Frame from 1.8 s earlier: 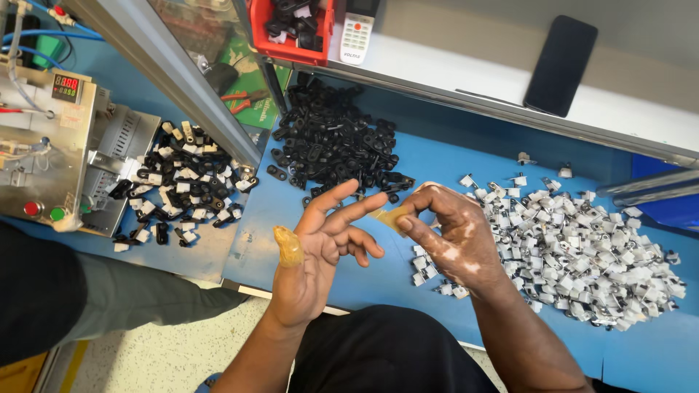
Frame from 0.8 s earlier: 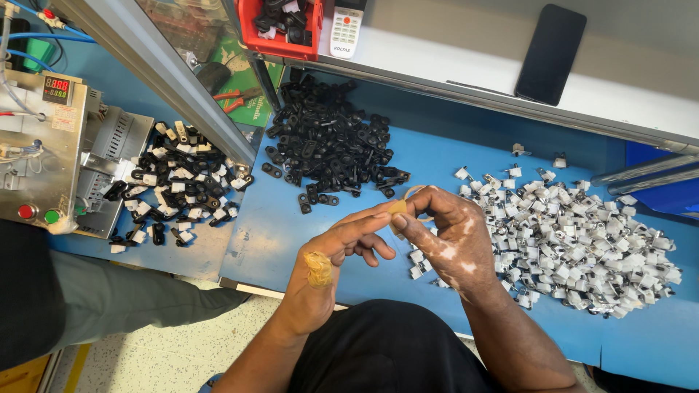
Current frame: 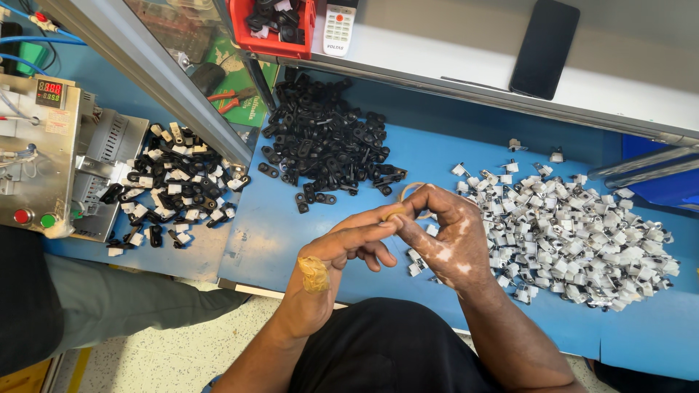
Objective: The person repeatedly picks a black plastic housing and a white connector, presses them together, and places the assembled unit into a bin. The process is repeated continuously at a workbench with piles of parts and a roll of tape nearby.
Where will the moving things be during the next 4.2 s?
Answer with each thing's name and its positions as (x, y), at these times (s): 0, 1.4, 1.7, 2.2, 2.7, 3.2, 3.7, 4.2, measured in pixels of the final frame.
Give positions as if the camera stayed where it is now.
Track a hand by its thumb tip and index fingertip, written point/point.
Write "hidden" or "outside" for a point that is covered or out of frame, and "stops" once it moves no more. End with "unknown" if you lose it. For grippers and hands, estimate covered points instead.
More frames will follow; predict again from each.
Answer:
tan adhesive tape strip: (393, 214) (409, 238) (415, 240) (414, 232) (421, 239) (417, 264) (410, 280) (399, 268)
left hand: (303, 264)/(391, 231) (337, 287)/(389, 212) (348, 297)/(397, 228) (347, 285)/(376, 218) (326, 258)/(356, 195) (339, 279)/(357, 195) (275, 288)/(341, 192) (229, 288)/(341, 192)
right hand: (390, 221)/(402, 221) (433, 224)/(396, 248) (420, 208)/(405, 213) (429, 222)/(419, 217) (409, 275)/(407, 262) (411, 310)/(417, 302) (407, 300)/(437, 304) (415, 291)/(415, 281)

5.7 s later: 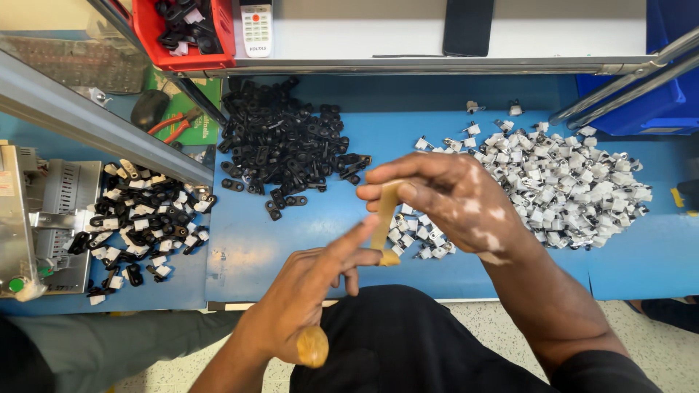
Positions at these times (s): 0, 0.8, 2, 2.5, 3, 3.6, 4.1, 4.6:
tan adhesive tape strip: (384, 218) (396, 237) (405, 229) (391, 248) (380, 226) (401, 246) (400, 260) (392, 230)
left hand: (326, 332)/(366, 220) (231, 299)/(322, 185) (334, 373)/(369, 244) (283, 309)/(318, 203) (276, 300)/(326, 201) (327, 340)/(371, 227) (375, 332)/(364, 224) (340, 298)/(346, 210)
right hand: (403, 190)/(378, 181) (417, 288)/(427, 266) (430, 201)/(431, 160) (395, 277)/(405, 269) (398, 264)/(401, 253) (425, 228)/(389, 226) (416, 256)/(417, 224) (414, 270)/(419, 245)

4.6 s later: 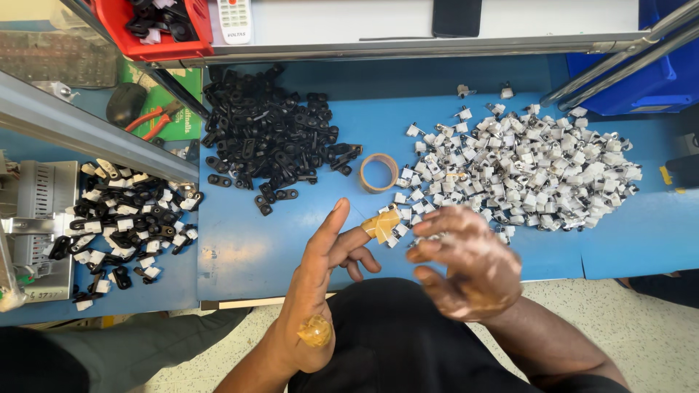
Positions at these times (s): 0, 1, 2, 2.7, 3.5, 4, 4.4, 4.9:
tan adhesive tape strip: (382, 225) (362, 243) (390, 266) (399, 242) hidden hidden hidden hidden
left hand: (329, 303)/(333, 205) (357, 250)/(354, 225) (326, 243)/(374, 224) (335, 288)/(368, 220) (323, 252)/(321, 233) (294, 246)/(296, 238) (268, 226)/(263, 220) (276, 222)/(274, 198)
right hand: (407, 264)/(411, 239) (368, 251)/(360, 232) (421, 261)/(388, 264) (391, 260)/(382, 249) (360, 247)/(360, 242) (391, 226)/(397, 228) (386, 229)/(386, 218) (387, 225)/(393, 214)

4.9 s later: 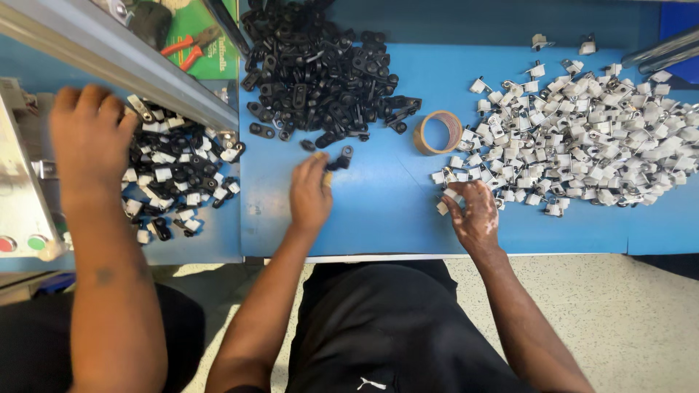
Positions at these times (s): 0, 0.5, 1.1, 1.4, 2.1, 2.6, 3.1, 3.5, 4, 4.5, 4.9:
black plastic housing: (337, 164) (378, 184) (425, 225) (427, 227) (478, 246) (479, 224) (496, 246) (500, 243) (495, 240) (444, 218) (448, 225)
white connector with metal tab: (450, 195) (456, 207) (458, 217) (460, 233) (494, 251) (491, 240) (511, 257) (514, 247) (526, 247) (447, 241) (457, 243)
left hand: (324, 180)/(326, 154) (366, 193)/(368, 180) (410, 212)/(424, 210) (421, 218)/(429, 228) (462, 255)/(467, 222) (457, 242)/(453, 214) (470, 267)/(475, 233) (471, 258)/(472, 217) (460, 262)/(453, 221) (432, 228)/(423, 189) (440, 238)/(434, 189)
right hand: (443, 198)/(451, 186) (450, 211)/(447, 200) (448, 226)/(457, 208) (454, 241)/(463, 235) (479, 252)/(491, 242) (472, 252)/(491, 229) (482, 276)/(499, 246) (485, 262)/(511, 238) (477, 256)/(490, 244) (435, 253)/(446, 226) (440, 252)/(455, 228)

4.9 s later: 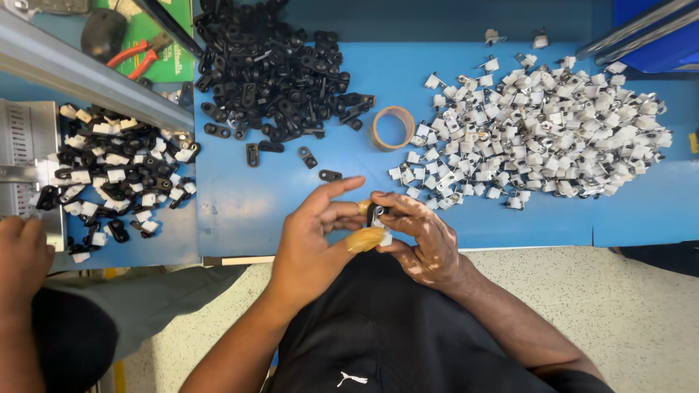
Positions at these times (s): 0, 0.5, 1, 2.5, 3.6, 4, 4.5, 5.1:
black plastic housing: (372, 215) (379, 212) (361, 224) (308, 188) stops
white connector with metal tab: (382, 233) (386, 229) (367, 234) (310, 196) stops
black plastic housing: (330, 176) (330, 176) (330, 176) (364, 209) (394, 214) (398, 215) (404, 220) (407, 214)
white connector with metal tab: hidden hidden hidden (408, 223) (404, 220) (406, 230) (415, 223) (429, 221)
left hand: (370, 229)/(362, 181) (372, 231)/(364, 198) (352, 234)/(355, 205) (355, 201)/(366, 193) (389, 231)/(393, 205) (389, 223)/(388, 195) (388, 237)/(392, 208) (397, 227)/(388, 201)
right hand: (378, 245)/(389, 220) (379, 247)/(396, 219) (362, 247)/(374, 221) (404, 228)/(403, 218) (406, 228)/(416, 209) (403, 238)/(412, 214) (412, 238)/(427, 214) (411, 231)/(425, 209)

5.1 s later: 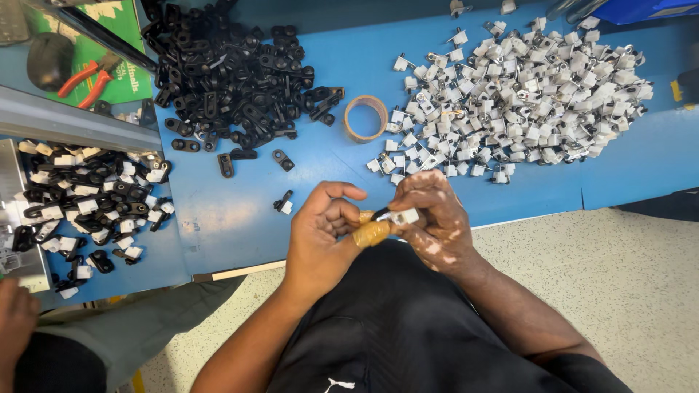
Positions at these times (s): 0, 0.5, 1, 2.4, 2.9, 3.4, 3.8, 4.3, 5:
black plastic housing: (381, 214) (401, 217) (392, 212) (313, 199) (309, 211) (297, 221) stops
white connector with metal tab: (405, 217) (426, 213) (397, 235) (330, 209) (315, 216) (298, 227) stops
black plastic housing: (283, 160) (283, 160) (283, 160) (283, 160) (283, 160) (284, 169) (318, 195) (333, 219) hidden
white connector with metal tab: hidden hidden hidden hidden (373, 167) (373, 171) (380, 181) (352, 213) (377, 205)
left hand: (375, 228)/(361, 203) (373, 220)/(361, 207) (365, 224)/(357, 213) (341, 204)/(349, 190) (321, 205)/(322, 202) (282, 181)/(294, 160) (317, 191)/(324, 177) (343, 216)/(354, 214) (355, 223)/(357, 199)
right hand: (389, 229)/(401, 205) (389, 214)/(398, 204) (377, 254)/(386, 220) (360, 253)/(369, 183) (380, 187)/(382, 172) (376, 178)/(373, 162) (378, 189)/(376, 175) (357, 219)/(357, 212) (372, 216)/(375, 194)

